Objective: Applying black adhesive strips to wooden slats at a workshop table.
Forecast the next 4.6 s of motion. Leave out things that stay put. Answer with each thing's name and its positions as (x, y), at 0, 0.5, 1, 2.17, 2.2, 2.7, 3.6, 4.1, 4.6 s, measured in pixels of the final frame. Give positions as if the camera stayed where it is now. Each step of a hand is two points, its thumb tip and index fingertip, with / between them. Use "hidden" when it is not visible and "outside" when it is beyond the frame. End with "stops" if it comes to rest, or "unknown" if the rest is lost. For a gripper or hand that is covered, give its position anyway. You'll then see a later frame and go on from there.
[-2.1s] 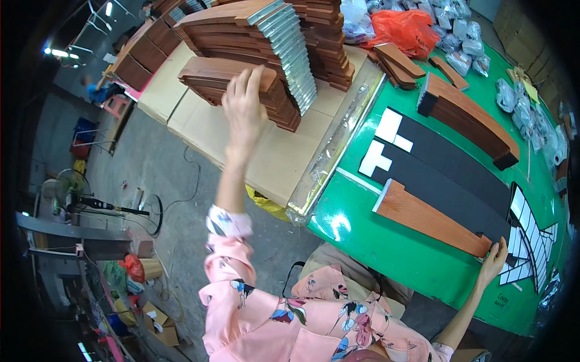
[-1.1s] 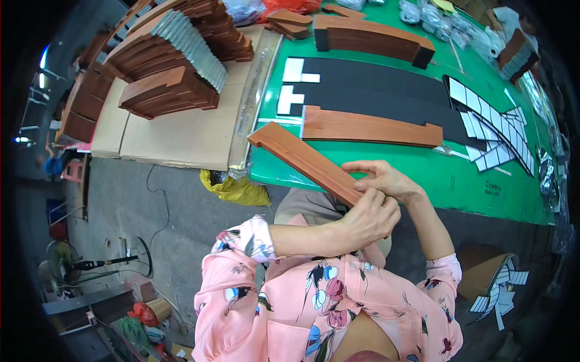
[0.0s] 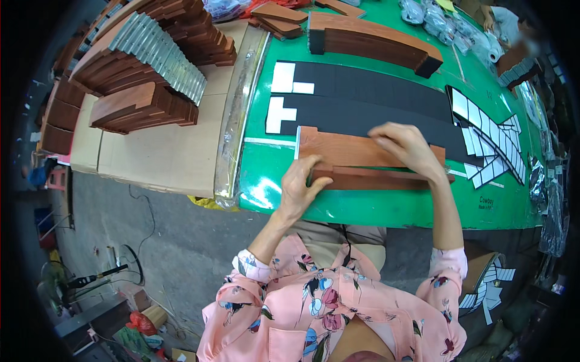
curved wooden slat: (381, 178) (374, 178) (375, 177) (392, 181) (392, 181) (352, 177) stops
black adhesive strip: hidden (307, 79) (306, 74) (336, 174) (337, 172) (440, 175) (416, 187) stops
left hand: (328, 181)/(320, 161) (335, 187)/(329, 162) (334, 182)/(329, 160) (329, 182)/(323, 167) (330, 183)/(324, 167) (266, 166)/(261, 152) (405, 190)/(406, 182) stops
right hand: (377, 143)/(373, 135) (315, 85)/(315, 80) (315, 78)/(315, 76) (343, 181)/(343, 168) (344, 181)/(345, 168) (435, 182)/(437, 173) (422, 193)/(425, 185) stops

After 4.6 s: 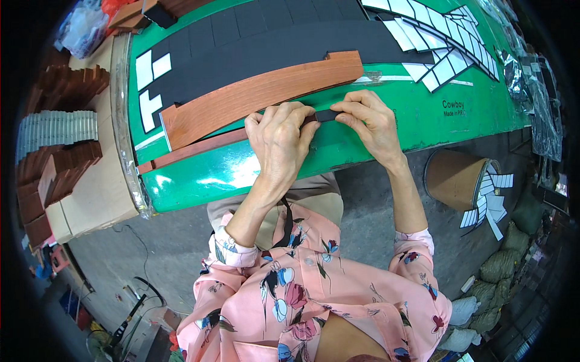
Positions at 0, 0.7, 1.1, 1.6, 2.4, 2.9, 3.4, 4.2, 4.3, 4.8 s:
curved wooden slat: (233, 137) (236, 136) (235, 135) (240, 135) (243, 129) (257, 96) (265, 94) (257, 91) stops
curved wooden slat: (46, 181) (46, 181) (46, 181) (46, 181) (46, 181) (46, 181) (46, 181) (48, 176) (49, 177) (56, 194)
black adhesive strip: (325, 116) (329, 114) (330, 113) (339, 114) (336, 110) hidden hidden hidden hidden hidden
left hand: (315, 125)/(309, 114) (317, 122)/(312, 111) (318, 122)/(315, 110) (313, 126)/(329, 111) (168, 176)/(149, 174) (173, 141)/(162, 131) (184, 129)/(174, 121) (60, 181)/(52, 158) (54, 180)/(48, 159) (64, 193)/(58, 175)
right hand: (337, 119)/(337, 109) (344, 118)/(343, 105) (344, 117)/(345, 104) (345, 111)/(345, 99) (343, 104)/(341, 95) (379, 59)/(382, 51) (368, 59)/(373, 53) (220, 60)/(215, 57) (212, 66)/(207, 62) (296, 92)/(295, 84)

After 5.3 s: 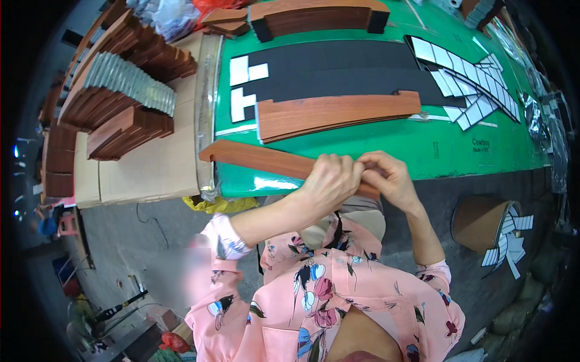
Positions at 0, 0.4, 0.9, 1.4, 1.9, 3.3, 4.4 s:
curved wooden slat: (340, 113) (340, 113) (339, 116) (337, 123) (337, 127) (330, 117) (338, 114)
curved wooden slat: (290, 165) (343, 154) stops
black adhesive strip: hidden hidden hidden hidden hidden (293, 100) (267, 119)
left hand: (337, 182)/(346, 174) (392, 165)/(405, 151) (268, 126)/(255, 105) (277, 135)/(263, 114) (275, 138)/(266, 120) (274, 129)/(267, 113) (274, 125)/(266, 113)
right hand: (364, 174)/(360, 161) (411, 161)/(409, 149) (366, 112)/(363, 105) (308, 129)/(300, 107) (307, 127)/(295, 109) (293, 106)/(290, 97) (273, 122)/(269, 111)

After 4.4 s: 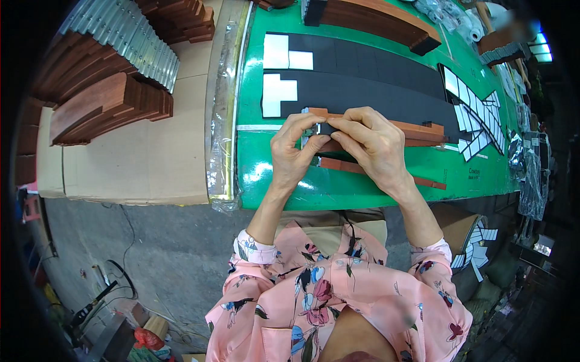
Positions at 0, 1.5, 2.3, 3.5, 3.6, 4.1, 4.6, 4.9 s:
black adhesive strip: (325, 129) (329, 128) (328, 130) (312, 117) (307, 113) (300, 110) hidden hidden
left hand: (328, 136)/(321, 119) (325, 137)/(322, 120) (326, 139)/(322, 123) (310, 127)/(312, 115) (310, 123)/(310, 111) (307, 122)/(306, 105) (316, 117)/(302, 98) (314, 118)/(295, 101)
right hand: (337, 136)/(337, 122) (342, 134)/(340, 120) (339, 136)/(337, 122) (456, 135)/(458, 124) (450, 138)/(448, 127) (446, 135)/(443, 125) (455, 126)/(452, 119) (443, 123)/(441, 119)

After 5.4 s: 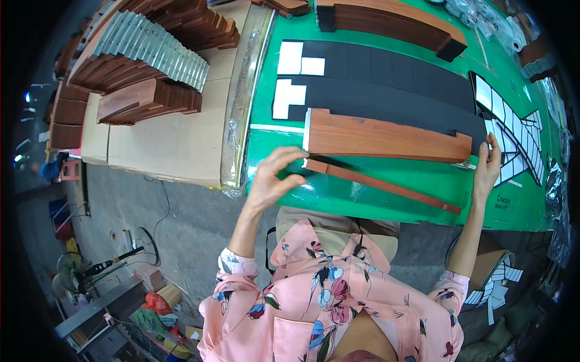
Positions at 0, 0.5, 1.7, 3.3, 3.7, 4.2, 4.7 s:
curved wooden slat: (385, 186) (388, 183) (390, 181) (414, 184) (414, 182) (408, 183) (401, 182)
black adhesive strip: hidden (292, 82) (366, 144) (334, 181) (341, 181) (339, 181) (339, 176)
left hand: (306, 176)/(304, 156) (325, 179)/(322, 164) (326, 174)/(321, 161) (338, 185)/(333, 171) (338, 184)/(333, 169) (333, 185)/(338, 179) (333, 184)/(346, 178)
right hand: (481, 142)/(487, 132) (307, 87)/(306, 80) (373, 140)/(362, 132) (346, 188)/(344, 174) (351, 187)/(353, 171) (351, 192)/(346, 184) (369, 163)/(363, 152)

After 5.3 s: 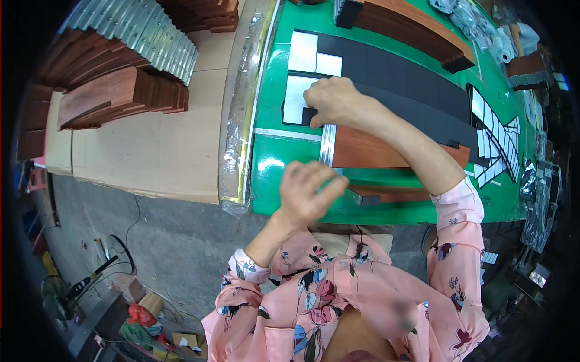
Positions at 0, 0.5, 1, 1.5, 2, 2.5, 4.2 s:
curved wooden slat: (408, 195) (408, 195) (408, 195) (408, 195) (408, 195) (385, 184) hidden
black adhesive strip: (370, 200) (370, 200) (370, 200) (370, 200) (370, 200) (330, 179) hidden
black adhesive strip: hidden hidden (322, 47) (356, 51) (489, 170) (458, 188) (436, 197)
left hand: (336, 189)/(344, 179) (297, 136)/(297, 119) (304, 107)/(313, 89) (300, 105)/(309, 91) (414, 214)/(432, 209) (420, 198)/(429, 189) unknown
right hand: (313, 126)/(315, 108) (314, 115)/(314, 98) (332, 54)/(331, 50) (367, 51)/(359, 53) (485, 175)/(480, 162) (458, 194)/(454, 183) (440, 203)/(444, 196)

